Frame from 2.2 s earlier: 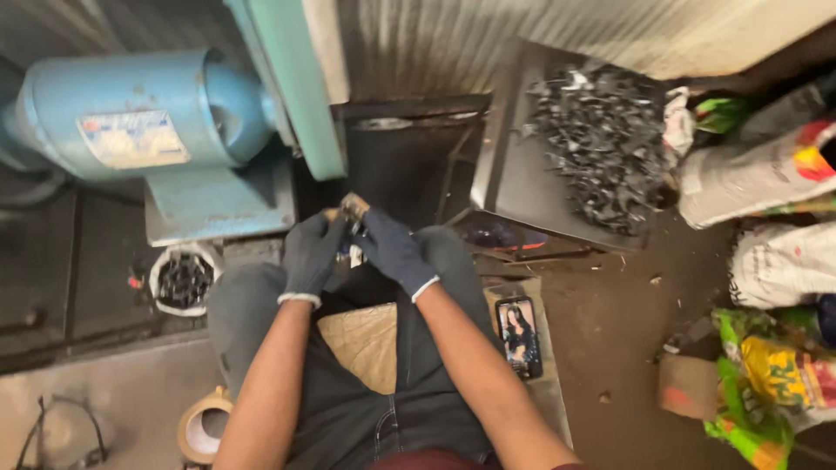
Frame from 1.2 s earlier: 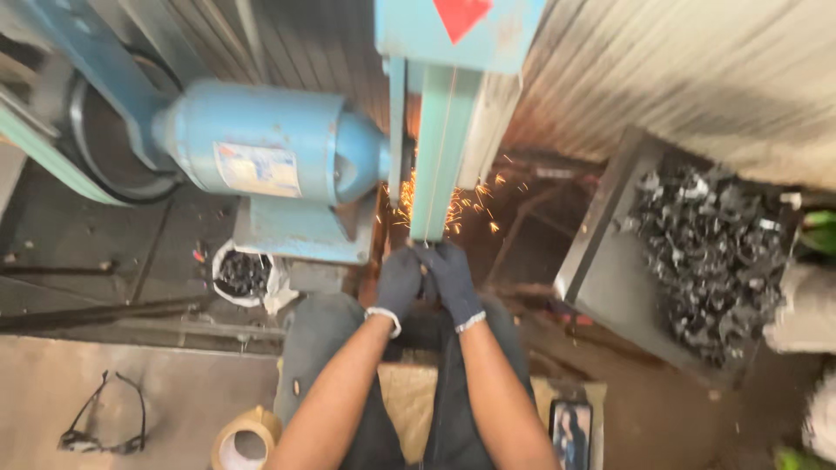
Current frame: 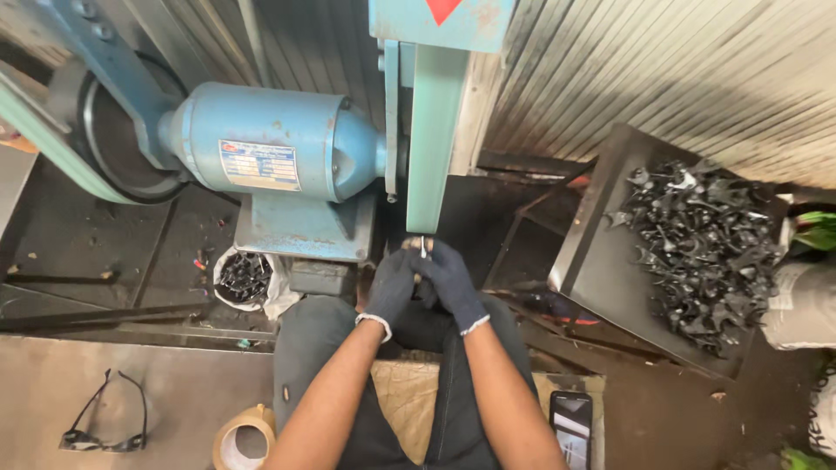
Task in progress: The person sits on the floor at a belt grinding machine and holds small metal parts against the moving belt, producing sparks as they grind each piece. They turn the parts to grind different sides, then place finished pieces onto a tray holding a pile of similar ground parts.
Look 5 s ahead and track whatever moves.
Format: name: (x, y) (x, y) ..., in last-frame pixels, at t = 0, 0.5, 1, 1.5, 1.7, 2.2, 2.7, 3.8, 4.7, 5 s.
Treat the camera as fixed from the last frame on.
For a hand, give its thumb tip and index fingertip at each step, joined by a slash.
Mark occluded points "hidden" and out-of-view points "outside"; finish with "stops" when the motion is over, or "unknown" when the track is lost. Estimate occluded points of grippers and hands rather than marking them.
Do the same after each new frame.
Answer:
small forked metal part: (423, 248) (427, 260) (440, 235) hidden hidden hidden hidden hidden hidden hidden
small forked metal part: hidden hidden hidden hidden hidden (608, 290) (597, 247) (405, 249) (421, 245) (458, 248)
left hand: (409, 256)/(418, 260) (426, 260)/(426, 256) (428, 257)/(439, 251) (432, 270)/(421, 273) (447, 299)/(434, 298) (445, 316)/(440, 306) (452, 330)/(450, 317) (406, 273)/(405, 253) (416, 252)/(411, 253) (438, 257)/(426, 259)
right hand: (415, 261)/(410, 249) (429, 271)/(432, 252) (447, 225)/(449, 214) (562, 222)/(575, 218) (616, 216)/(628, 198) (635, 300)/(651, 290) (589, 239)/(610, 224) (413, 251)/(410, 249) (429, 248)/(422, 245) (462, 253)/(457, 246)

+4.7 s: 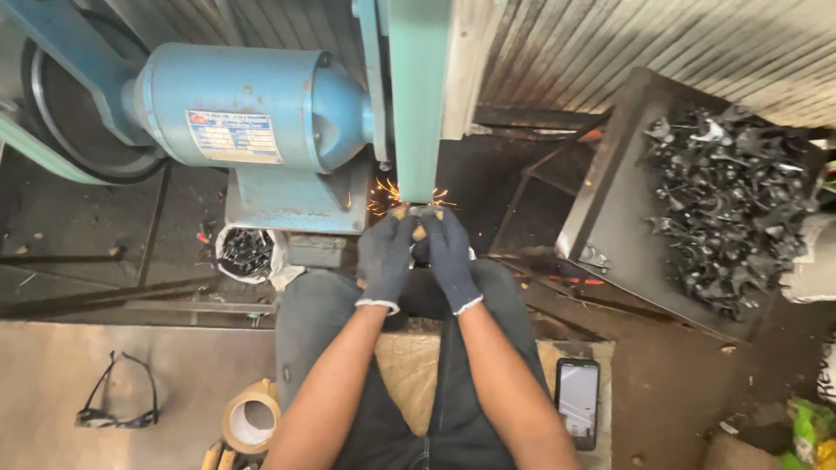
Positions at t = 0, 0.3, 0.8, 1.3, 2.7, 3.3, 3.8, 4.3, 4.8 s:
small forked metal part: (419, 213) (458, 215) (425, 215) (421, 217) (414, 213) (432, 211) (427, 239) (420, 230) (424, 217)
left hand: (414, 221)/(409, 222) (436, 225)/(425, 228) (415, 223)/(412, 218) (418, 214)/(416, 225) (405, 223)/(400, 229) (424, 220)/(422, 229) (422, 232)/(413, 240) (419, 241)/(417, 241) (416, 227)/(419, 227)
right hand: (428, 216)/(420, 213) (462, 220)/(458, 212) (434, 223)/(432, 223) (428, 227)/(427, 222) (422, 218)/(419, 223) (447, 207)/(441, 210) (423, 259)/(438, 239) (413, 248)/(404, 228) (418, 234)/(407, 213)

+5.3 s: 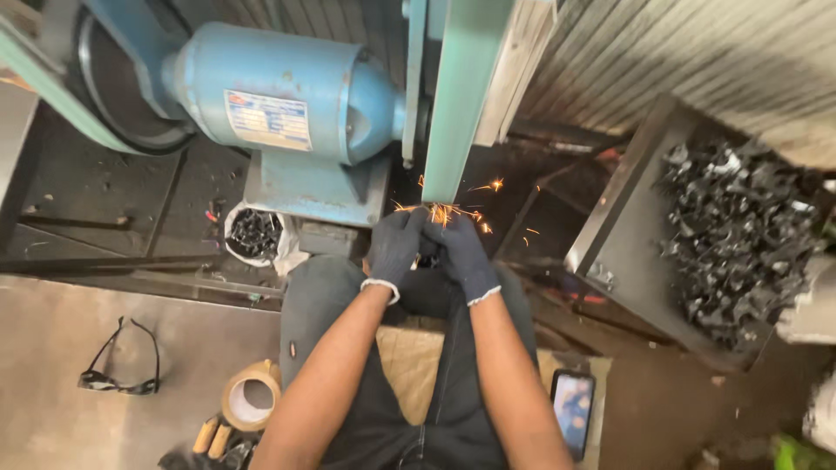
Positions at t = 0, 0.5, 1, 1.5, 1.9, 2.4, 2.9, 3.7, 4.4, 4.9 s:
small forked metal part: (435, 217) (435, 227) (441, 225) (457, 203) (462, 222) hidden hidden hidden hidden hidden
small forked metal part: (601, 275) (601, 275) (601, 275) (601, 275) (601, 275) (601, 275) (609, 276) (482, 276) (433, 245) (436, 219)
left hand: (418, 220)/(419, 228) (425, 224)/(432, 233) (436, 227)/(433, 232) (445, 226)/(455, 225) (446, 230)/(444, 216) (475, 285)/(472, 277) (472, 338)/(480, 321) (467, 305)/(474, 292) (423, 239)/(414, 236) (429, 218)/(424, 227)
right hand: (424, 219)/(416, 212) (426, 239)/(421, 218) (439, 245)/(443, 215) (464, 198)/(466, 184) (504, 225)/(512, 207) (611, 253)/(626, 230) (623, 269)/(635, 258) (498, 277)/(502, 263) (436, 231)/(437, 225) (447, 224)/(444, 219)

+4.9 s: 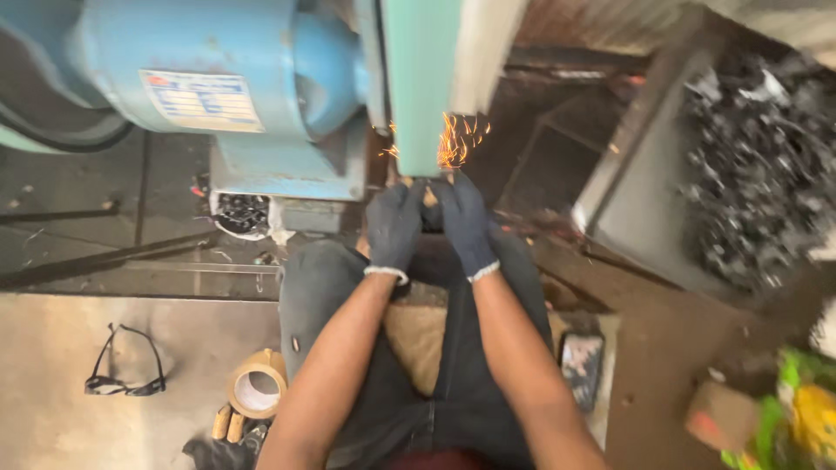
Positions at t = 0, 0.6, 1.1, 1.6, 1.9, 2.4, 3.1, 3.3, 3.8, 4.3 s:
small forked metal part: (427, 181) (422, 173) (465, 185) (422, 171) (418, 176) (436, 167) (436, 190) (432, 195) (419, 186) (424, 171)
left hand: (419, 183)/(414, 192) (419, 182)/(413, 194) (444, 197)/(428, 203) (406, 182)/(417, 182) (412, 178)/(416, 186) (420, 184)/(420, 186) (419, 208)/(416, 186) (416, 211)/(415, 186) (401, 195)/(405, 204) (423, 175)/(417, 182)
right hand: (439, 185)/(436, 179) (429, 186)/(425, 180) (466, 199)/(467, 185) (437, 182)/(431, 180) (426, 184)/(423, 180) (444, 175)/(444, 178) (436, 206)/(437, 191) (428, 211)/(442, 197) (422, 198)/(421, 199) (435, 185)/(430, 192)

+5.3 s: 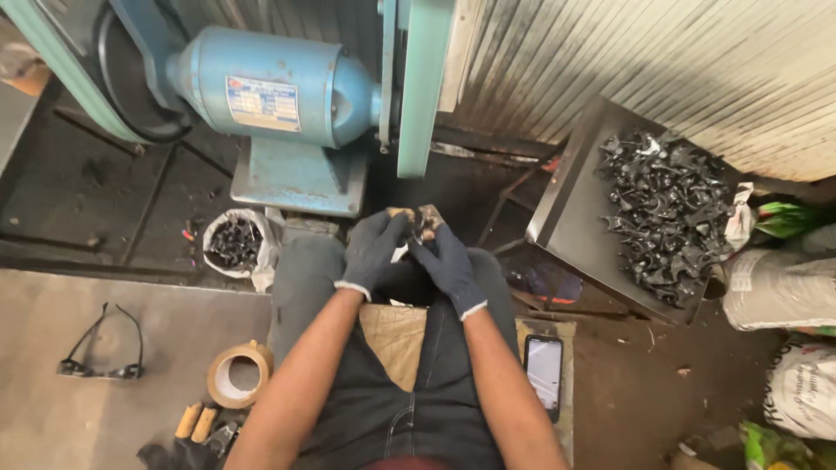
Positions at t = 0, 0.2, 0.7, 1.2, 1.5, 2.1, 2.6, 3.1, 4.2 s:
small forked metal part: (417, 223) (418, 239) (411, 207) (411, 216) (408, 205) (413, 203) (420, 215) (430, 191) hidden
left hand: (407, 214)/(407, 217) (406, 221)/(415, 224) (403, 230)/(400, 226) (408, 209)/(409, 210) (395, 208)/(396, 223) (397, 213)/(401, 223) (413, 215)/(414, 220) (416, 206)/(428, 203) (433, 270)/(424, 263)
right hand: (412, 245)/(423, 219) (410, 254)/(412, 220) (406, 211)/(398, 204) (411, 223)/(411, 199) (404, 209)/(401, 205) (407, 213)/(401, 203) (418, 226)/(422, 203) (436, 180)/(436, 173) (551, 279)/(574, 262)

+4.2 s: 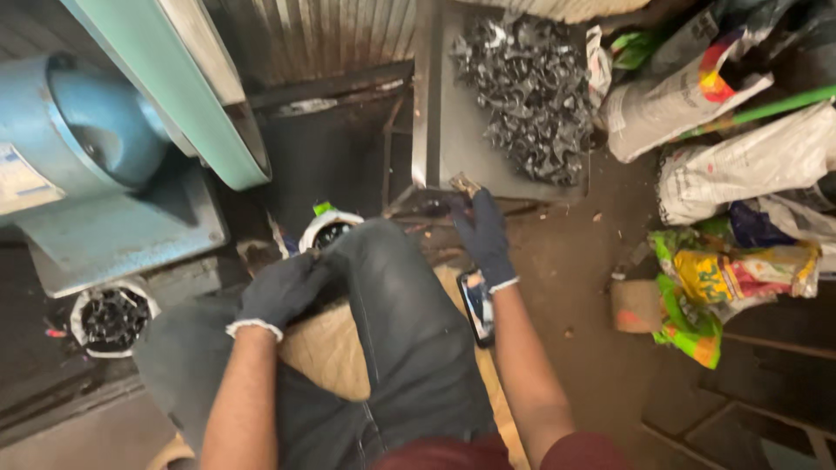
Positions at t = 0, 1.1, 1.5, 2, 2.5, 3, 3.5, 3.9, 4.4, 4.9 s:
small forked metal part: hidden hidden (471, 144) (402, 222) (345, 250) (354, 258) (316, 236) (251, 203) (300, 178) (262, 193)
left hand: (329, 259)/(319, 254) (332, 276)/(325, 263) (332, 276)/(327, 261) (339, 271)/(343, 260) (339, 272)/(340, 248) (350, 274)/(342, 247) (305, 255)/(294, 228) (245, 208)/(243, 230) (278, 197)/(281, 199) (263, 205)/(265, 211)
right hand: (449, 211)/(464, 183) (454, 166)/(461, 152) (469, 147)/(474, 135) (401, 220)/(407, 205) (351, 263)/(358, 245) (361, 267)/(376, 232) (336, 244)/(326, 239) (267, 213)/(267, 219) (314, 187)/(310, 180) (278, 196)/(270, 192)

